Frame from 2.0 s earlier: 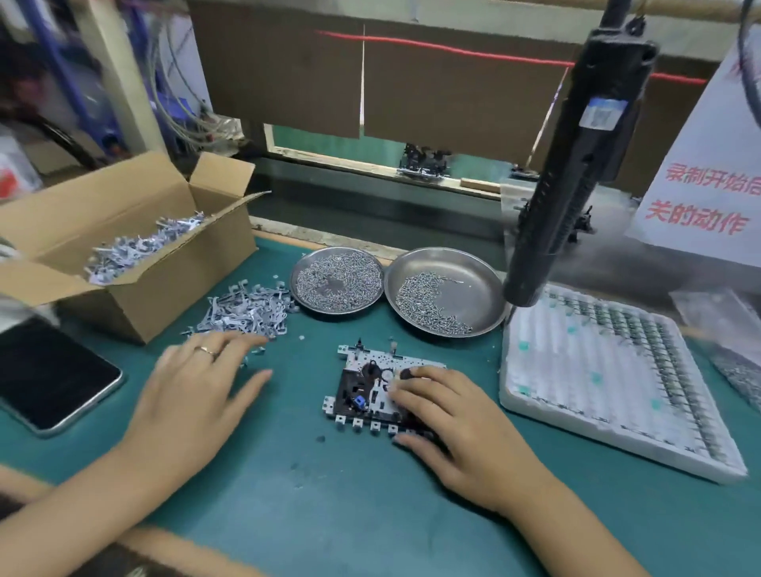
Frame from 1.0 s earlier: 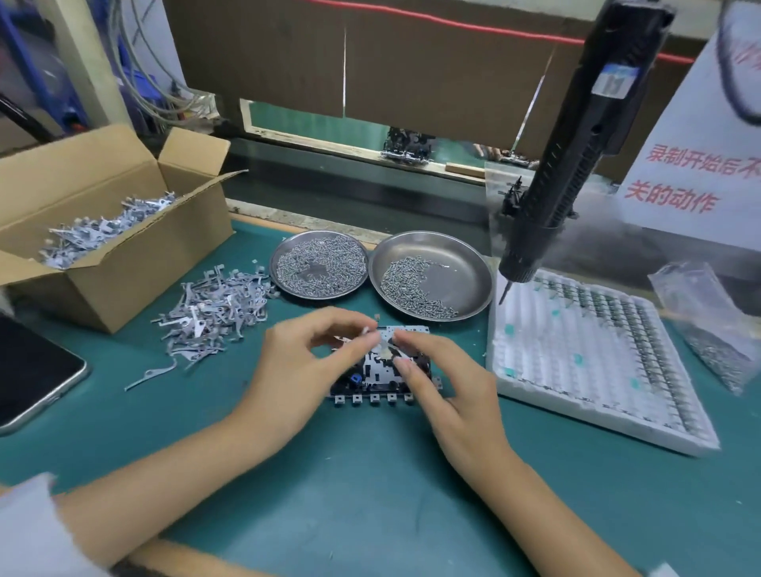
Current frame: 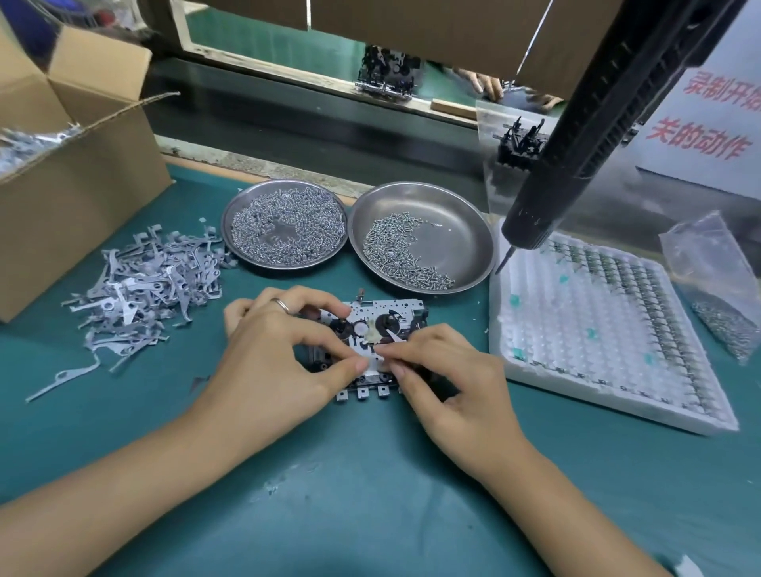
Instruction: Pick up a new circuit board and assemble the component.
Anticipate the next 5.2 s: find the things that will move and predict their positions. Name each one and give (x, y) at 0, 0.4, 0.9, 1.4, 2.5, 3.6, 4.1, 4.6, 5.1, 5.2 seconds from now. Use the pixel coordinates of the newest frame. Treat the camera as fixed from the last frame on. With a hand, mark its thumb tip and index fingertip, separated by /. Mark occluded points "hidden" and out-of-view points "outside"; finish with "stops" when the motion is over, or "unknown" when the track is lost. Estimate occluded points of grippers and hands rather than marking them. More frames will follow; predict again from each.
black and silver circuit board mechanism: (366, 349) (367, 349) (360, 352) (364, 353) (384, 356) stops
left hand: (382, 367)/(369, 368) (387, 366)/(375, 370) (296, 249)/(302, 227) (296, 219)/(294, 223) (379, 259)/(379, 232) (437, 303)/(434, 265) (430, 305)/(437, 278) (430, 308)/(438, 280) (449, 313)/(450, 283) (444, 304)/(445, 282)
right hand: (394, 361)/(378, 345) (395, 362)/(385, 360) (416, 334)/(400, 332) (413, 336)/(400, 341) (426, 264)/(423, 246) (442, 297)/(442, 277) (442, 306)/(439, 283) (442, 311)/(432, 287) (436, 300)/(425, 287) (446, 306)/(441, 306)

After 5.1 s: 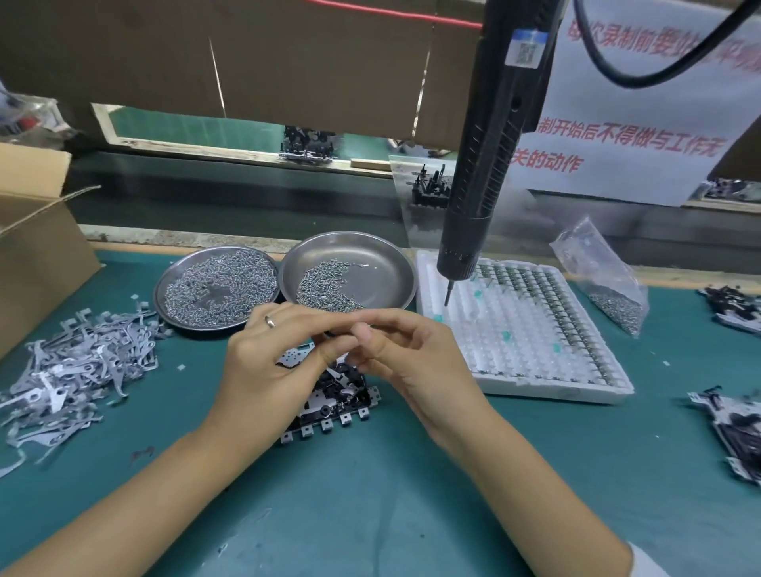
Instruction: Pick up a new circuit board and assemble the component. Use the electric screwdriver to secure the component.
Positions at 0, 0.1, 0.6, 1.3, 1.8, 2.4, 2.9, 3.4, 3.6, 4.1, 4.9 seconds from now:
black and silver circuit board mechanism: (327, 393) (327, 393) (327, 393) (327, 393) (327, 393) (327, 393) (327, 393) (303, 390) (300, 390) (306, 391) (311, 384)
black electric screwdriver: (497, 133) (497, 133) (497, 133) (497, 133) (497, 133) (497, 133) (497, 133) (497, 133) (497, 133) (497, 133) (449, 106)
small green and silver component: hidden hidden hidden (548, 309) (365, 334) (358, 330) (347, 346) (309, 406) (305, 408) (304, 411) (311, 404)
left hand: (364, 337)/(359, 311) (359, 331)/(356, 311) (322, 305)/(319, 294) (324, 306)/(319, 289) (345, 328)/(353, 309) (354, 338)/(360, 321) (350, 352)/(350, 296) (267, 340)/(286, 336) (269, 342)/(289, 339) (310, 424)/(319, 377) (316, 417)/(318, 399)
right hand: (352, 328)/(344, 319) (365, 332)/(360, 333) (595, 342)/(556, 333) (552, 319)/(539, 311) (362, 349)/(363, 321) (363, 338)/(356, 316) (350, 352)/(344, 335) (316, 409)/(305, 400) (312, 412)/(304, 404) (316, 413)/(307, 396) (360, 171)/(457, 116)

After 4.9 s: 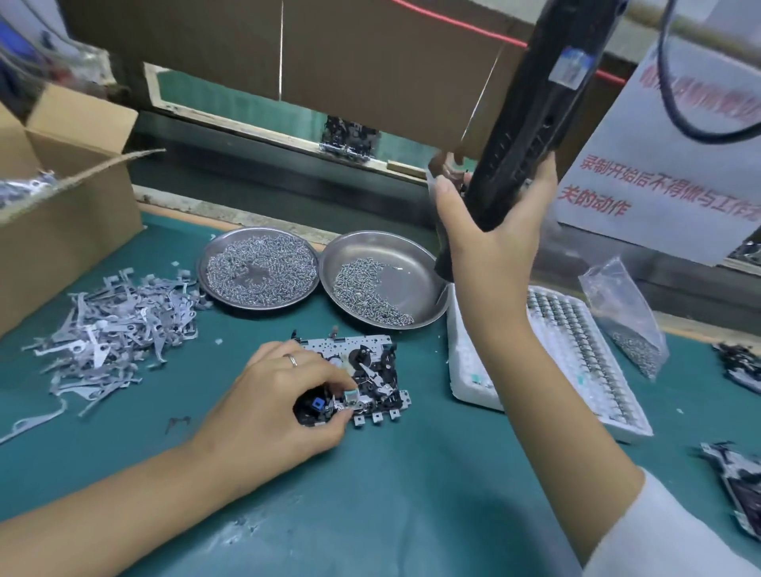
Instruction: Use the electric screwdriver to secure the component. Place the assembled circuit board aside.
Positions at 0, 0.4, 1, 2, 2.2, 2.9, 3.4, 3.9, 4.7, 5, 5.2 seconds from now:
black and silver circuit board mechanism: (351, 378) (345, 377) (330, 384) (340, 383) (342, 382) (347, 393) (651, 513) outside (728, 479) stops
black and silver circuit board mechanism: hidden hidden hidden hidden hidden (490, 231) (490, 231) (490, 231) (497, 232) (498, 239) (495, 246)
black electric screwdriver: (529, 131) (497, 201) (465, 221) (490, 222) (473, 222) (527, 138) stops
left hand: (358, 412)/(355, 393) (354, 414)/(357, 389) (348, 414)/(351, 396) (344, 414)/(354, 388) (345, 412)/(355, 386) (272, 290)/(286, 286) (275, 296)/(286, 290) (268, 287)/(288, 279) (494, 242)/(498, 210) (483, 233)/(496, 216) (477, 233)/(494, 216)
right hand: (440, 179)/(538, 142) (423, 225)/(464, 201) (393, 256)/(430, 236) (412, 253)/(447, 236) (401, 255)/(433, 235) (275, 448)/(290, 430) (608, 544)/(578, 529) (683, 513)/(668, 472) (421, 338)/(417, 309) (426, 339)/(420, 311) (428, 340)/(419, 312)

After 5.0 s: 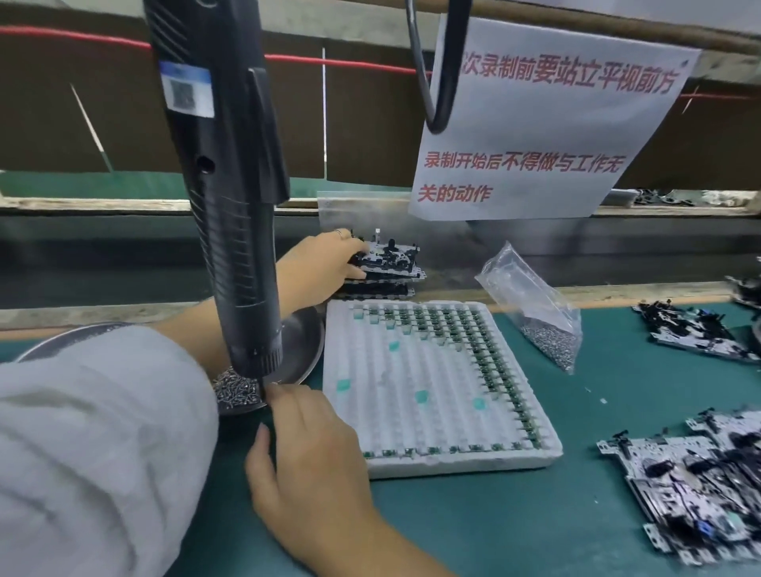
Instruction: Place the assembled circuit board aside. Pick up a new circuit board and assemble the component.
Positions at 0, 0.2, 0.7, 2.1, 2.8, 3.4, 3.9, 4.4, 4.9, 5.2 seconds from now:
black and silver circuit board mechanism: (383, 259) (377, 269) (176, 250) (142, 528) outside (121, 551) (109, 543) (101, 545) (95, 552) (91, 554)
small flat metal lever: hidden hidden hidden outside (154, 494) (179, 488) (156, 516) (154, 536) (156, 536) (155, 544)
left hand: (357, 260)/(370, 237) (344, 263)/(361, 239) (150, 304)/(141, 261) outside (127, 512)/(122, 466) (143, 508)/(151, 480) (119, 522)/(122, 531) (107, 547)/(125, 546) (125, 548)/(123, 551) (137, 562)/(121, 565)
right hand: (261, 425)/(260, 386) (261, 428)/(259, 389) (258, 437)/(252, 414) outside/(163, 532) (147, 516)/(139, 481) (174, 494)/(159, 462) (177, 512)/(164, 494) (180, 527)/(162, 511) (173, 539)/(161, 522) (171, 547)/(163, 526)

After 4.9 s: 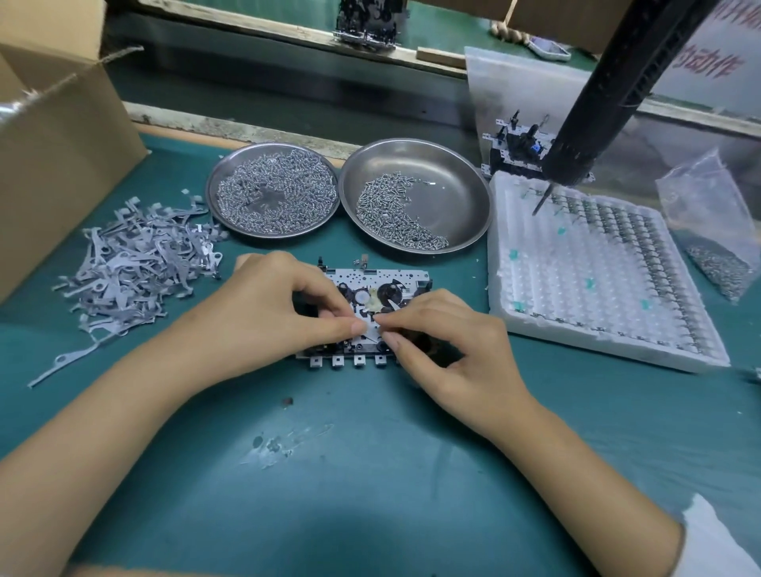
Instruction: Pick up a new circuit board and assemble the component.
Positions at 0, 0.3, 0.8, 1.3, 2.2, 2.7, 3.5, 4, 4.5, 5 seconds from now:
black and silver circuit board mechanism: (364, 318) (364, 317) (367, 315) (371, 318) (365, 316) (383, 318) stops
left hand: (376, 323)/(361, 327) (387, 335)/(366, 336) (383, 336)/(368, 337) (380, 325)/(379, 303) (286, 191)/(286, 188) (314, 198)/(313, 197) (415, 248)/(402, 206) (428, 262)/(419, 215) (434, 258)/(422, 217) (428, 257)/(421, 222)
right hand: (389, 331)/(380, 317) (383, 338)/(377, 321) (392, 329)/(389, 329) (426, 290)/(414, 290) (425, 291)/(411, 290) (426, 231)/(408, 214) (420, 242)/(421, 232) (423, 257)/(421, 250) stops

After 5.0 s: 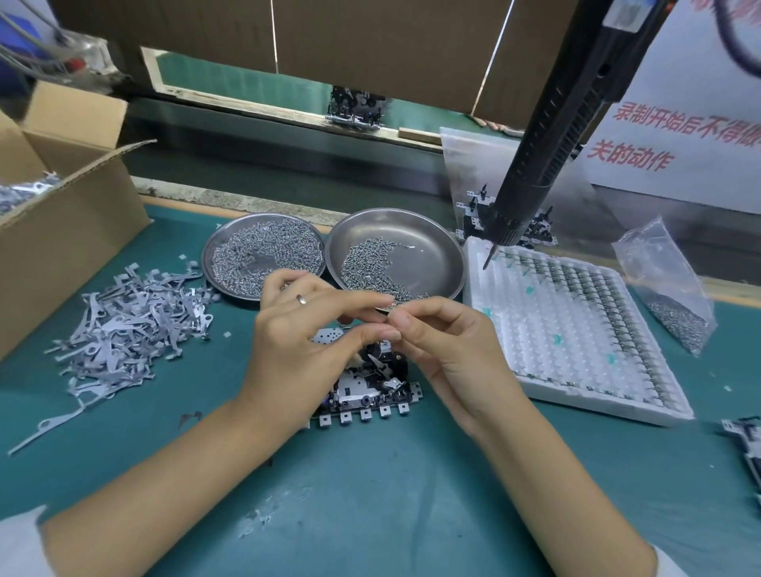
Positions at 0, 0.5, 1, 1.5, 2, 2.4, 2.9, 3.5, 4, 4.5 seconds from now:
black and silver circuit board mechanism: (363, 376) (363, 376) (363, 376) (363, 376) (363, 376) (363, 376) (363, 376) (363, 376) (363, 376) (347, 375)
small green and silver component: hidden hidden hidden (626, 336) (519, 335) (405, 327) (407, 326) (412, 332) (408, 340) (352, 390)
left hand: (401, 321)/(394, 290) (404, 319)/(396, 291) (365, 289)/(372, 272) (367, 299)/(372, 288) (378, 309)/(380, 288) (393, 323)/(398, 292) (410, 333)/(412, 310) (427, 346)/(426, 331) (420, 346)/(422, 309) (321, 322)/(333, 324)
right hand: (396, 319)/(393, 315) (401, 313)/(392, 311) (519, 305)/(496, 308) (651, 352)/(602, 315) (517, 341)/(509, 342) (410, 339)/(408, 310) (410, 337)/(409, 314) (411, 339)/(408, 312) (411, 350)/(410, 333) (361, 397)/(352, 386)

